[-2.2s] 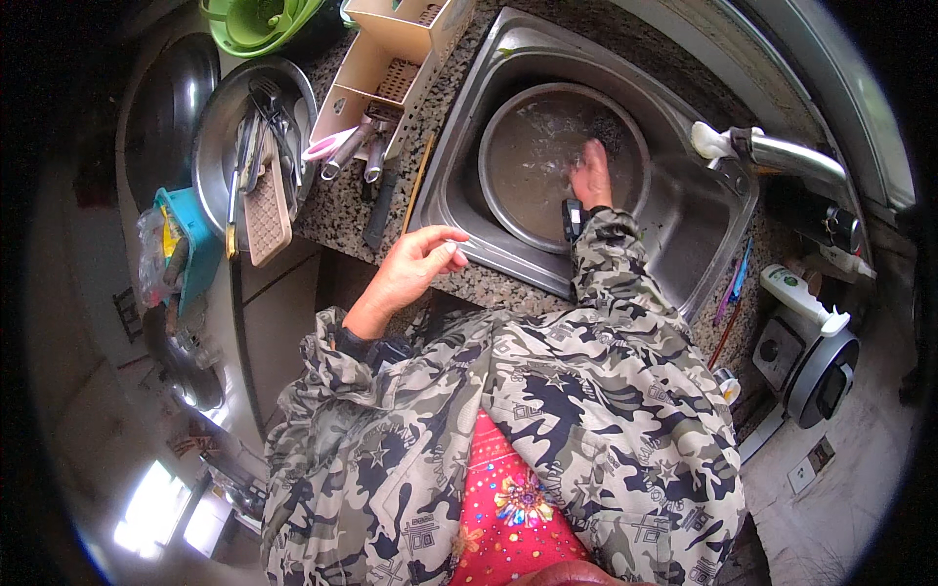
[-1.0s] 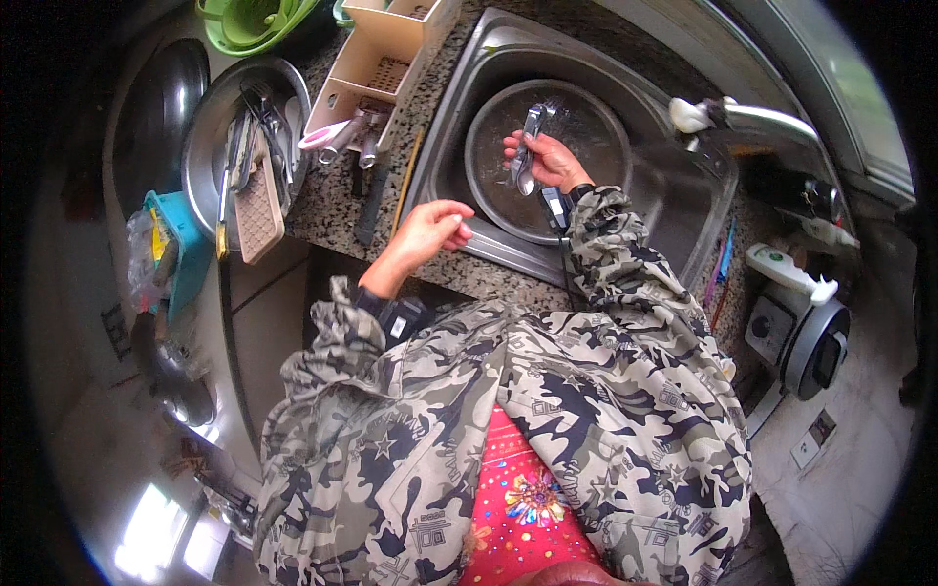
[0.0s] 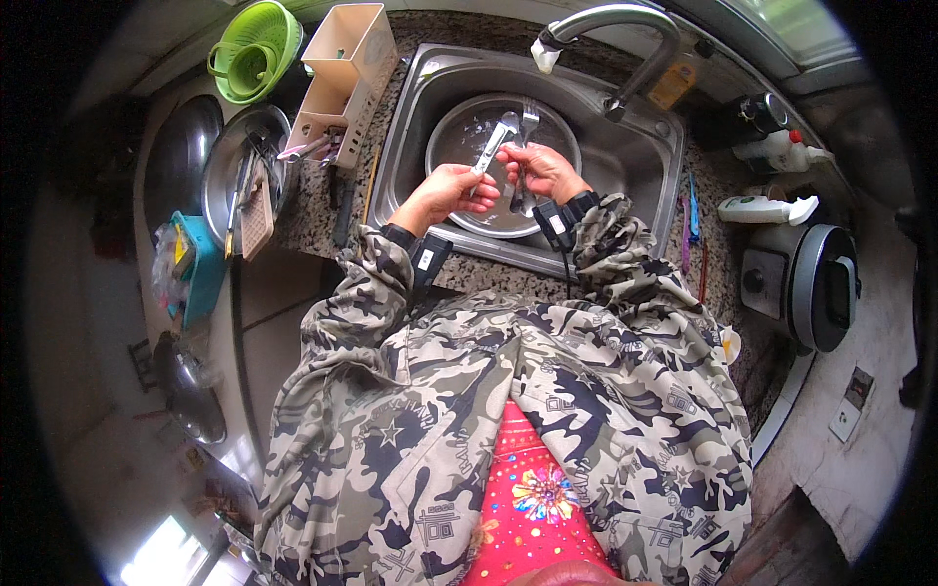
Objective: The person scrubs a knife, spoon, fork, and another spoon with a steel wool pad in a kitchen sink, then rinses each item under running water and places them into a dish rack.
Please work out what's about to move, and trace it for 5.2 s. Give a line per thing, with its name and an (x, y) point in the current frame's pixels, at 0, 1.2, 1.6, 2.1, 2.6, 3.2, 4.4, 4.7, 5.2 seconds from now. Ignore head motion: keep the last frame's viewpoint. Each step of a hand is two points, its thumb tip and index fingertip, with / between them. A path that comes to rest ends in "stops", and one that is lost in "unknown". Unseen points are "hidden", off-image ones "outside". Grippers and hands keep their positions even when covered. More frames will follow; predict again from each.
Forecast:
bunch of steel cutlery: (491, 149) (493, 166) (482, 144) (486, 152) (466, 181) (462, 192) (458, 197) (455, 195) (447, 200)
steel fork: (523, 149) (509, 137) (501, 151) (491, 168) (480, 186) (470, 193) (481, 187) (471, 186) (458, 193)
left hand: (482, 169)/(492, 183) (490, 160)/(481, 169) (489, 156)/(493, 164) (488, 163)/(498, 177) (468, 199)/(473, 193) (464, 197)/(474, 209) (456, 210)/(467, 225) (451, 208)/(463, 221) (446, 209)/(458, 221)
right hand: (508, 145)/(503, 149) (495, 146)/(485, 146) (488, 138)/(470, 147) (497, 134)/(485, 141) (535, 154)/(555, 118) (528, 178)/(531, 148) (536, 158)/(543, 152) (517, 154)/(520, 121) (489, 179)/(483, 145)

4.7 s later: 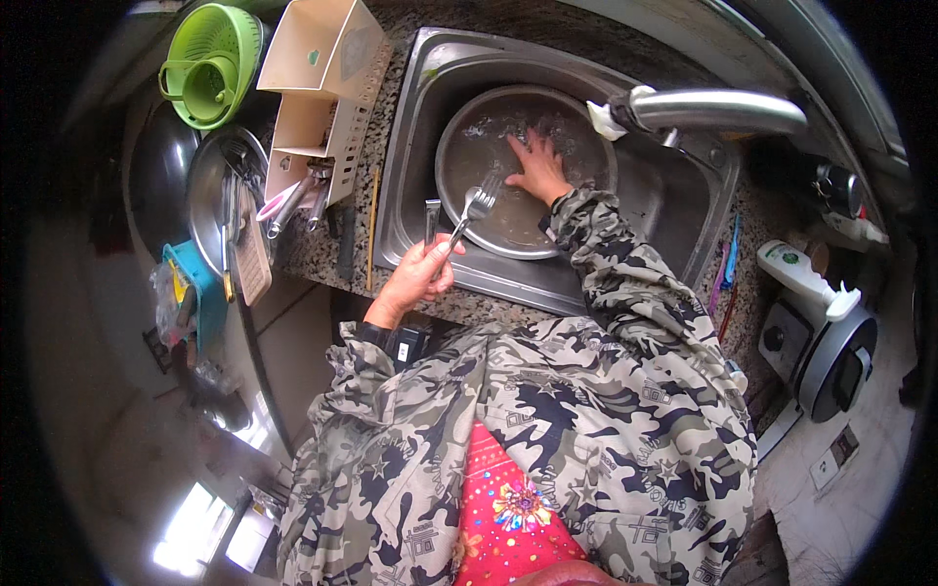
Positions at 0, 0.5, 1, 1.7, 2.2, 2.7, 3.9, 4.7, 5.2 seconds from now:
bunch of steel cutlery: (451, 230) (444, 233) (452, 219) (433, 222) (435, 213) (439, 214) (440, 200) (441, 184) (441, 186)
steel fork: (466, 221) (454, 227) (462, 215) (447, 217) (447, 211) (451, 213) (453, 203) (452, 191) (451, 202)
gray steel wool pad: hidden hidden (491, 160) (516, 127) (468, 144) (472, 149) (502, 149) (480, 162) (465, 173)
left hand: (447, 244)/(460, 254) (443, 243)/(456, 253) (453, 236)/(460, 246) (435, 236)/(449, 245) (439, 232)/(453, 238) (445, 231)/(459, 235) (442, 215)/(456, 220) (445, 199)/(455, 207) (447, 201)/(456, 211)
right hand: (517, 176)/(519, 143) (491, 201)/(484, 167) (485, 181)/(499, 143) (514, 136)/(536, 116) (467, 160)/(489, 124) (470, 166)/(496, 127) (490, 144)/(514, 121) (470, 175)/(471, 161) (463, 178)/(462, 165)

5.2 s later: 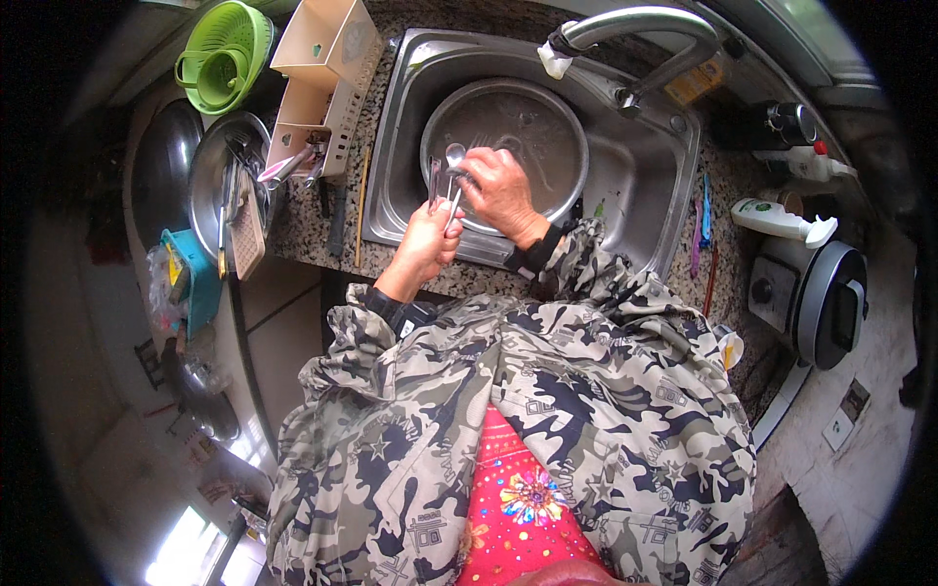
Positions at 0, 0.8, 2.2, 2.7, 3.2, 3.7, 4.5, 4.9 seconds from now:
bunch of steel cutlery: (446, 188) (447, 195) (498, 176) (472, 156) (468, 168) (465, 171) (437, 120) (374, 126)
steel fork: (454, 204) (458, 207) (516, 167) (524, 158) (519, 167) (507, 175) (476, 191) (432, 150)
gray steel wool pad: (469, 174) (476, 181) (516, 225) (509, 198) (514, 201) (506, 205) (512, 214) (504, 165)
left hand: (450, 202)/(459, 213) (449, 213)/(457, 222) (486, 192)/(492, 208) (469, 188)/(470, 193) (460, 191)/(472, 208) (464, 196)/(473, 209) (445, 139)/(457, 145) (389, 127)/(401, 132)
right hand: (467, 180)/(466, 166) (473, 189)/(468, 174) (499, 185)/(493, 184) (508, 163)/(503, 159) (510, 166)/(498, 162) (507, 159)/(488, 164) (479, 207)/(476, 199) (506, 143)/(508, 135)

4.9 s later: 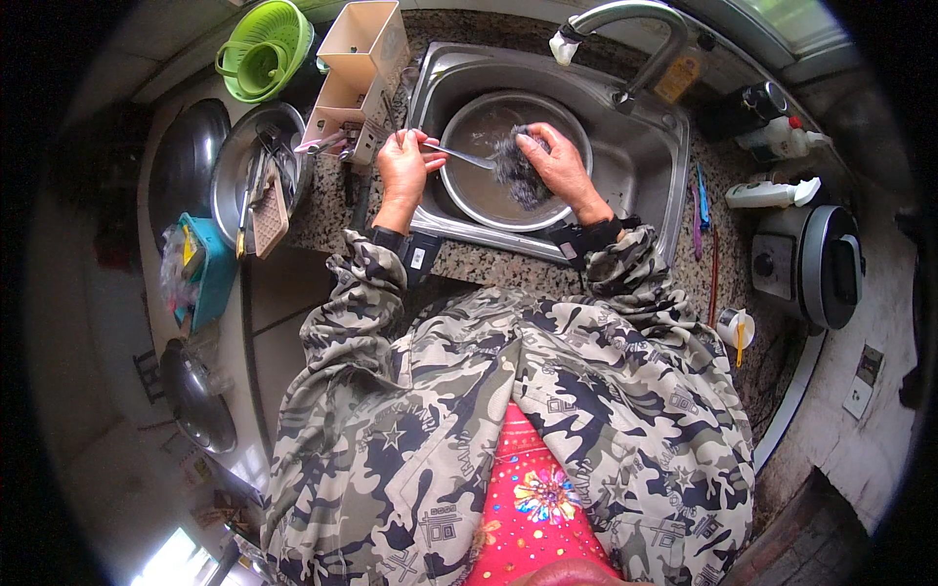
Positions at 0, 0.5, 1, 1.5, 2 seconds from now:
bunch of steel cutlery: (399, 129) (395, 122) (415, 118) (404, 124) (248, 173)
steel fork: (451, 154) (451, 144) (447, 153) (426, 156) (269, 189)
gray steel wool pad: (517, 166) (534, 143) (526, 164) (545, 172) (567, 179)
left hand: (412, 131)/(423, 136) (414, 123)/(428, 128) (432, 121)/(446, 129) (404, 104)/(398, 108) (242, 154)/(244, 153)
right hand: (518, 144)/(520, 139) (527, 144)/(531, 132) (519, 153)/(524, 143) (540, 156)/(545, 152) (555, 161)/(563, 156)

